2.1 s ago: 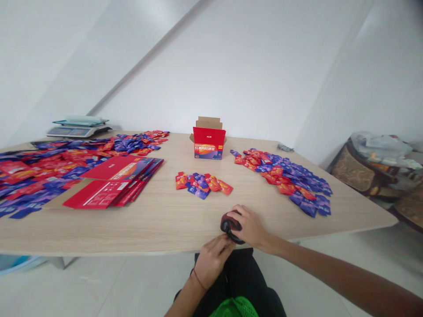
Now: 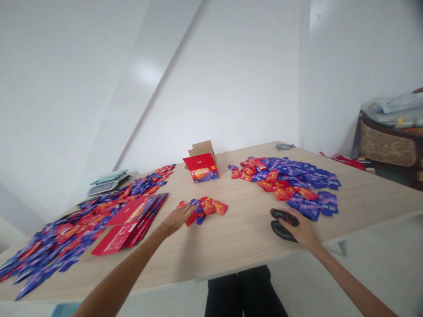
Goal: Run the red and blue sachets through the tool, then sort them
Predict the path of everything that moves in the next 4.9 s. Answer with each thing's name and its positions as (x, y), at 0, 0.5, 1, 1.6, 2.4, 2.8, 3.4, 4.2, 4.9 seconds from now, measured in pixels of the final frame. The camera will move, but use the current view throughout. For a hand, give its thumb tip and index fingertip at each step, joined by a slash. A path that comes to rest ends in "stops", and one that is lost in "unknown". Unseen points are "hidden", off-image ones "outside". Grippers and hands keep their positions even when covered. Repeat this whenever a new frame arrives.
black and brown wiping tool: (284, 224) (284, 223) (284, 224) (285, 224) (282, 220) (255, 226) (261, 225) (261, 225) (257, 220)
left hand: (184, 215)/(197, 206) (176, 218)/(187, 206) (174, 244)/(172, 234) (175, 247)/(173, 236) (175, 247)/(173, 236) (176, 247)/(172, 235) (176, 247)/(173, 235) (181, 238)/(182, 226) (264, 178)/(263, 173)
right hand: (280, 218)/(279, 211) (279, 218)/(279, 212) (279, 218)/(279, 211) (280, 218)/(279, 211) (277, 214)/(278, 209) (251, 228)/(250, 213) unknown

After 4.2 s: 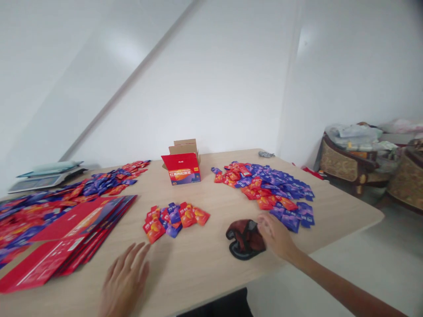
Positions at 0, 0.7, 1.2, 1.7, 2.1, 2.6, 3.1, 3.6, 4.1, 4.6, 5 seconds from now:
black and brown wiping tool: (245, 239) (241, 233) (242, 233) (244, 232) (243, 222) (209, 253) (223, 222) (213, 247) (228, 215) (241, 213) (245, 214)
blue sachet: hidden hidden (233, 184) (226, 211) (216, 245) (215, 235) (215, 246) (214, 256) (216, 247) (218, 236) (222, 246)
left hand: (149, 259)/(151, 243) (248, 185)/(247, 180) (235, 178)/(233, 178) unknown
right hand: (259, 228)/(256, 224) (248, 244)/(237, 218) (248, 240)/(239, 220) (247, 237)/(242, 225) (243, 224)/(240, 212) (216, 259)/(206, 250) (227, 223)/(220, 218) (220, 253)/(210, 245) (229, 216)/(226, 209) (240, 213)/(239, 205) (243, 213)/(243, 205)

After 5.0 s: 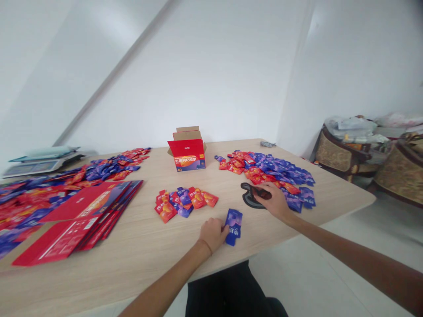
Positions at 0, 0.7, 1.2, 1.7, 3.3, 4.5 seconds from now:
black and brown wiping tool: (255, 195) (223, 229) (236, 198) (227, 221) (266, 207) (267, 207)
blue sachet: (233, 225) (232, 225) (231, 225) (230, 234) (234, 213) (191, 200)
left hand: (226, 225)/(222, 231) (230, 248)/(232, 251) (229, 249)/(232, 251) (229, 248)/(231, 251) (227, 218)/(231, 214) (192, 195)/(201, 191)
right hand: (254, 195)/(254, 188) (231, 230)/(224, 223) (238, 200)/(235, 193) (234, 226)/(227, 219) (267, 206)/(267, 200) (267, 206)/(267, 200)

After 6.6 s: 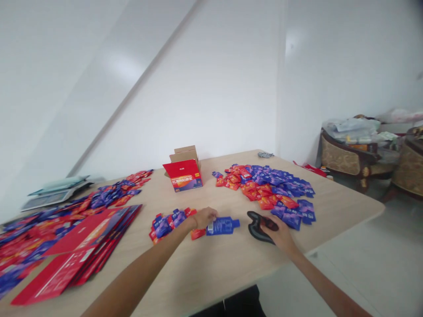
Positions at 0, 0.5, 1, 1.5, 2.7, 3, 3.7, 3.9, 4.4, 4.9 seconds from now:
black and brown wiping tool: (261, 227) (264, 226) (262, 226) (232, 213) (225, 240) (235, 215) (260, 213) (258, 212) (231, 225) (233, 218)
blue sachet: (237, 202) (231, 239) (229, 237) (229, 236) (228, 228) (229, 237) (232, 230) (231, 237) (228, 240) (227, 237)
right hand: (262, 225)/(261, 220) (262, 225)/(263, 219) (262, 224)/(263, 218) (236, 216)/(230, 206) (232, 239)/(224, 235) (241, 216)/(235, 211) (259, 211)/(260, 205) (257, 210)/(258, 204) (233, 226)/(230, 219) (237, 222)/(233, 218)

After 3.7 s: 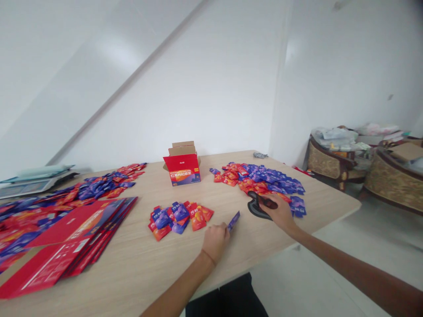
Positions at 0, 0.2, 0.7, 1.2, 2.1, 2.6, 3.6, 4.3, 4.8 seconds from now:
black and brown wiping tool: (260, 205) (259, 204) (233, 216) (232, 210) (235, 208) (264, 215) stops
blue sachet: (233, 221) (232, 227) (229, 230) (229, 227) (230, 227) (235, 223) (180, 210) (182, 211) hidden
left hand: (225, 232)/(226, 235) (224, 231)/(224, 239) (226, 253)/(231, 247) (225, 255)/(231, 248) (225, 254)/(232, 247) (239, 233)/(232, 222) (175, 208)/(180, 208) (179, 213)/(185, 209) (240, 202)/(243, 201)
right hand: (260, 203)/(261, 198) (258, 202)/(259, 197) (236, 217)/(233, 210) (237, 214)/(232, 210) (240, 210)/(237, 206) (265, 213)/(265, 208) (265, 215)/(265, 209) stops

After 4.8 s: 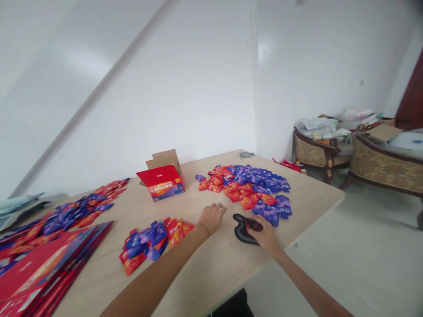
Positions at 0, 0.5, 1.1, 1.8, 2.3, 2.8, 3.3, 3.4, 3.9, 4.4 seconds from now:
black and brown wiping tool: (247, 229) (246, 227) (247, 228) (249, 228) (248, 228) (213, 244) (212, 240) (216, 230) (210, 261) (223, 217)
red sachet: hidden (234, 187) (217, 198) (215, 255) (211, 256) (212, 262) (212, 263) (211, 257) (212, 275) (210, 260)
left hand: (221, 215)/(225, 213) (238, 190)/(234, 186) (205, 187)/(207, 190) (218, 234)/(221, 232) (211, 302)/(220, 291) (207, 305)/(219, 294) (206, 306)/(218, 293) (206, 307)/(217, 293) (206, 306)/(218, 292) (209, 294)/(213, 291)
right hand: (247, 227)/(246, 222) (248, 226)/(245, 221) (247, 226)/(246, 221) (248, 226)/(249, 220) (247, 227)/(249, 221) (218, 248)/(211, 239) (221, 241)/(212, 239) (223, 232)/(215, 229) (219, 261)/(209, 256) (223, 218)/(223, 213)

